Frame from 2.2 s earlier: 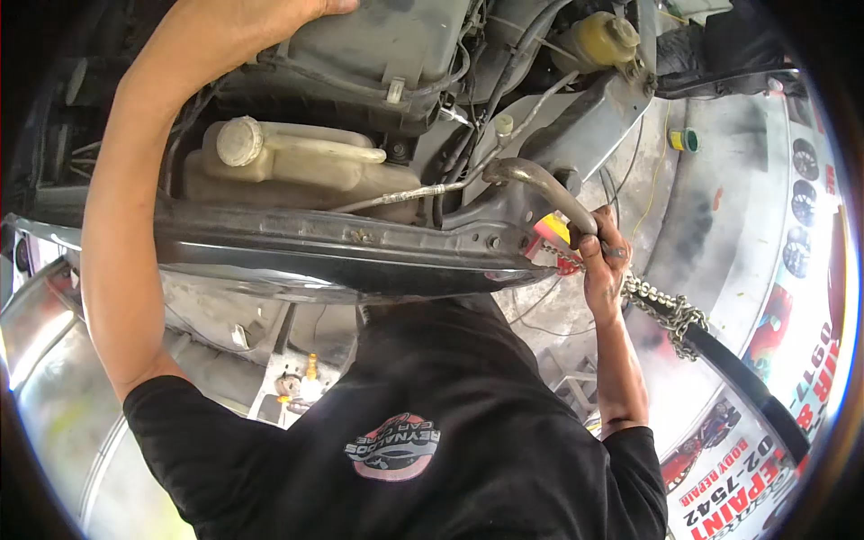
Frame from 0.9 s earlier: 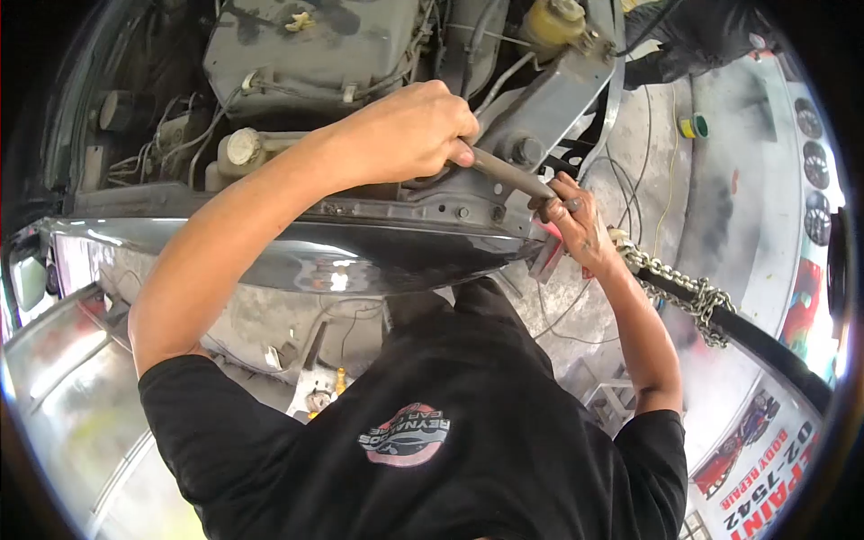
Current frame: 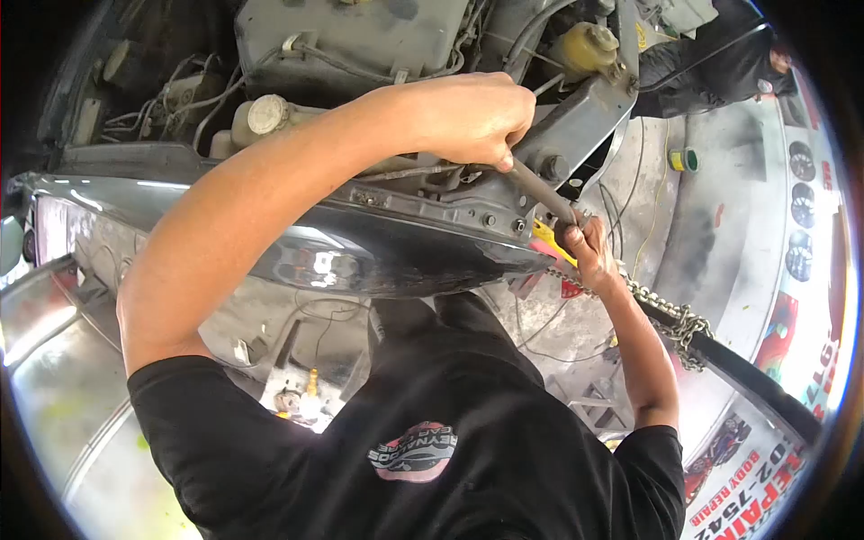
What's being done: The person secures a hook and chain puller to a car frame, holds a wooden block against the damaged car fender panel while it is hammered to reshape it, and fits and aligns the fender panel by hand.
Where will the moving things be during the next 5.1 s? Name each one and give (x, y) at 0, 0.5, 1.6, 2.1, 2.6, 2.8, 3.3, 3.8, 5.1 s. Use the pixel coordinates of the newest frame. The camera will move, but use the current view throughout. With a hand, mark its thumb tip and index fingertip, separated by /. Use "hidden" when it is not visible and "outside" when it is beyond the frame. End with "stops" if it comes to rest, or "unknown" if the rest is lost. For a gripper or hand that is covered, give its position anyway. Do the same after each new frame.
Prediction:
left hand: (506, 162)/(489, 146) (504, 159)/(489, 142) (505, 153)/(489, 137) (501, 151)/(488, 137) (505, 150)/(486, 136) (508, 150)/(491, 134) (503, 152)/(488, 134) (514, 143)/(493, 127) (500, 147)/(486, 136)
right hand: (568, 223)/(560, 232) (564, 225)/(555, 238) (565, 221)/(548, 223) (567, 221)/(557, 233) (568, 218)/(555, 228) (569, 216)/(561, 233) (568, 218)/(554, 226) (576, 213)/(559, 220) (568, 209)/(553, 211)

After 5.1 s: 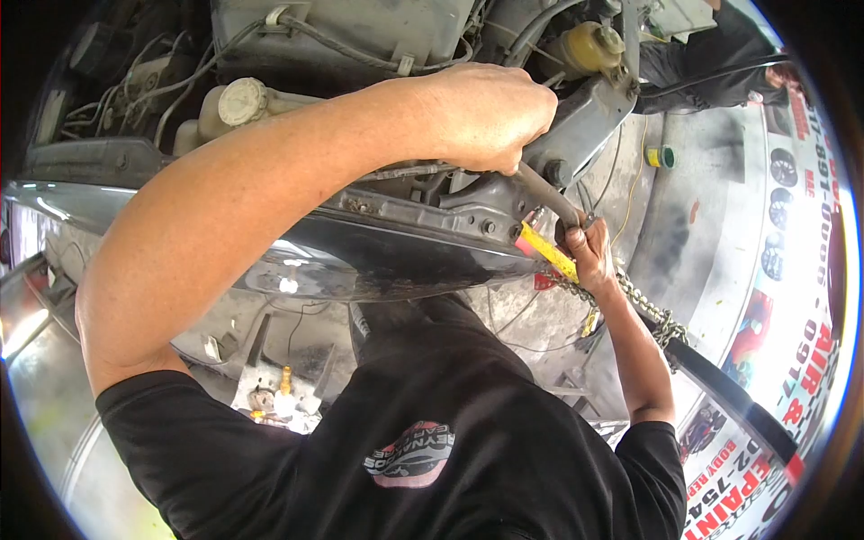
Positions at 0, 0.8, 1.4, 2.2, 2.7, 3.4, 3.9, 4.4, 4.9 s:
right hand: (570, 224)/(548, 220) (570, 225)/(549, 214) (572, 229)/(556, 220) (581, 227)/(558, 219) (581, 229)/(557, 222) (580, 225)/(555, 221) (578, 225)/(567, 238) (574, 226)/(571, 240) (578, 225)/(561, 220)

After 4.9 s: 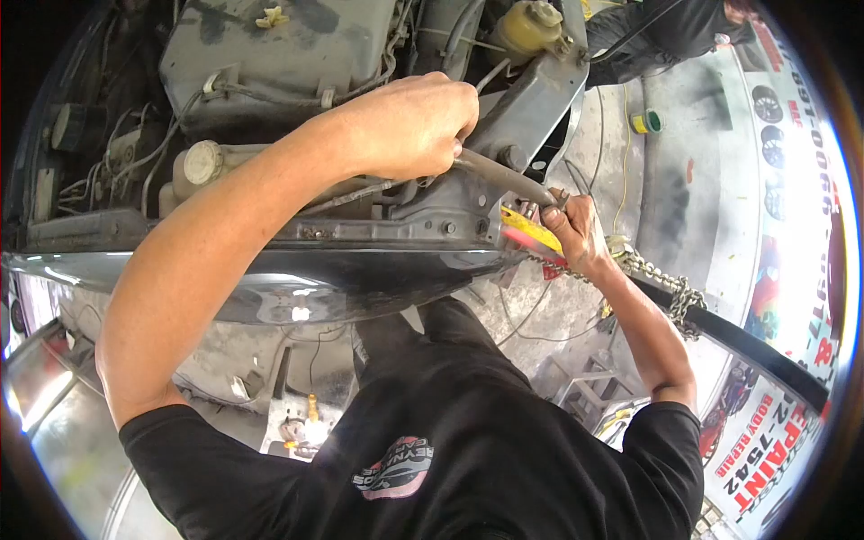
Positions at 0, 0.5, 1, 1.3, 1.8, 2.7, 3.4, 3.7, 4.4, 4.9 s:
right hand: (545, 208)/(533, 206) (543, 206)/(540, 205) (544, 209)/(542, 205) (545, 210)/(540, 204) (545, 207)/(544, 200) (544, 206)/(542, 205) (542, 205)/(541, 196) (543, 204)/(559, 213) (542, 200)/(540, 197) (541, 203)/(542, 199)

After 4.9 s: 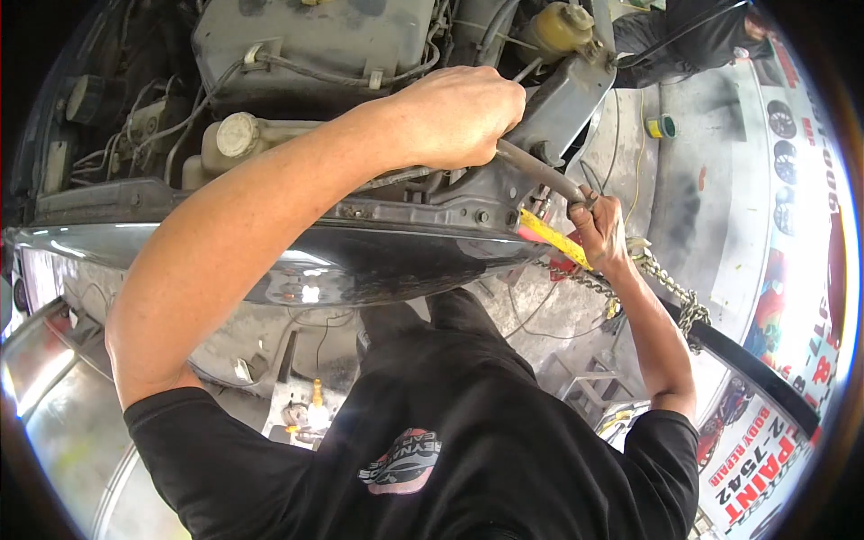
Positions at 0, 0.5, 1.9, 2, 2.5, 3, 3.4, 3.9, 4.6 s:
curved steel pulling hook: (540, 170) (540, 168) (545, 159) (544, 158) (546, 158) (544, 157) (541, 153) stops
left hand: (485, 134)/(480, 131) (487, 131)/(481, 130) (495, 117)/(488, 120) (494, 117)/(487, 120) (499, 117)/(490, 118) (496, 116)/(488, 117) (490, 112)/(485, 113) stops
right hand: (569, 204)/(568, 199) (570, 199)/(566, 197) (573, 189)/(575, 198) (572, 189)/(574, 197) (572, 188)/(577, 199) (572, 186)/(576, 195) (568, 181)/(580, 198) stops

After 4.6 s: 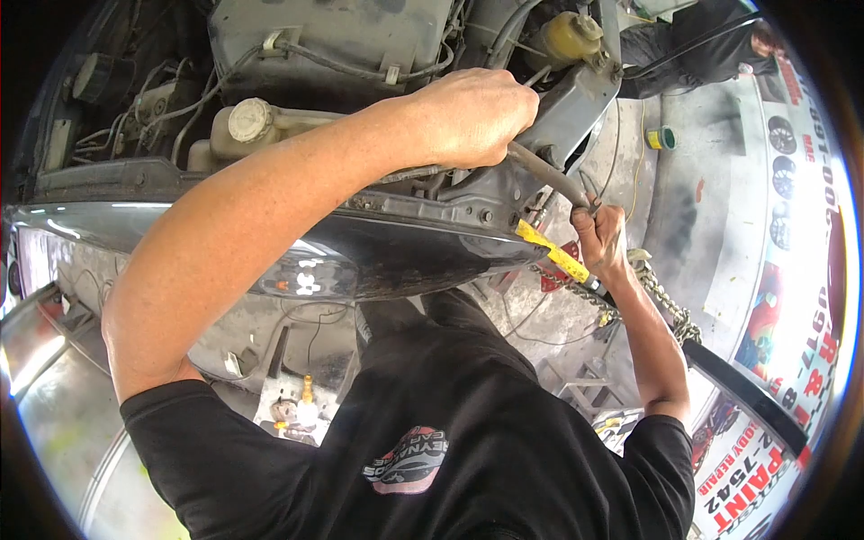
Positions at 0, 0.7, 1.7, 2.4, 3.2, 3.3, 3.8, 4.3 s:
curved steel pulling hook: (548, 174) (553, 173) (532, 173) (591, 245) stops
small flat metal tool: hidden hidden hidden (521, 351) (534, 372) (533, 382) (544, 415) (594, 448)
left hand: (501, 133)/(495, 133) (500, 127)/(494, 127) (306, 183)/(296, 172) (313, 236)/(295, 214) (485, 377)/(478, 369) (504, 397)/(497, 394) (529, 384)/(521, 380) (549, 385)/(542, 381)
right hand: (574, 205)/(586, 221) (576, 203)/(585, 214) (571, 205)/(575, 196) (517, 359)/(518, 358) (534, 384)/(535, 371) (534, 396)/(533, 382) (539, 426)/(543, 417) (593, 448)/(595, 447)

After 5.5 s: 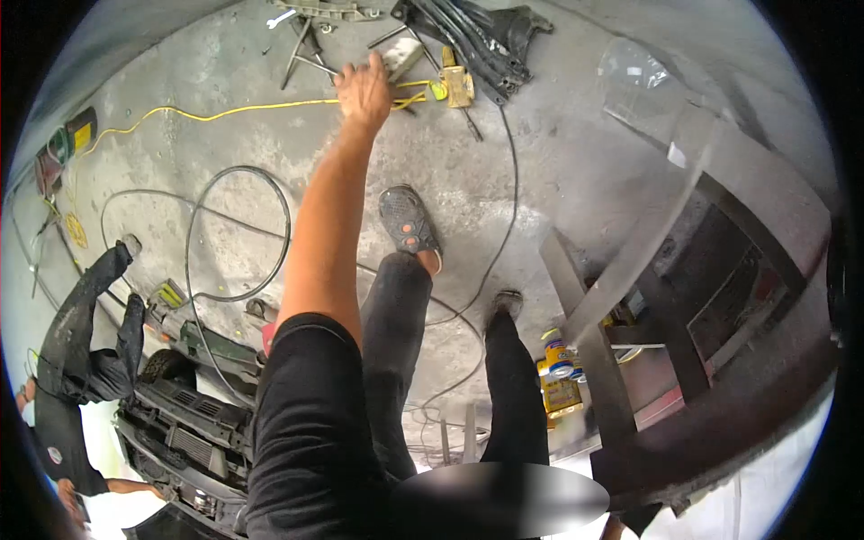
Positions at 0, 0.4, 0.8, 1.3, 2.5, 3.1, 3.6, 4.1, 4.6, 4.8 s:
wooden block: (400, 57) (389, 309) (447, 513) (412, 496) (426, 493) outside outside stops
ball-peen hammer: (722, 458) (722, 458) (720, 450) (441, 511) (382, 491) outside (365, 537) outside outside outside
left hand: (392, 75)/(377, 62) (386, 340)/(370, 322) (434, 531)/(425, 518) (408, 507)/(403, 499) (413, 500)/(414, 492) outside outside stops
right hand: (659, 468)/(671, 458) (669, 489)/(691, 477) (672, 460)/(708, 438) (441, 507)/(435, 498) (388, 493)/(383, 485) outside outside outside outside outside

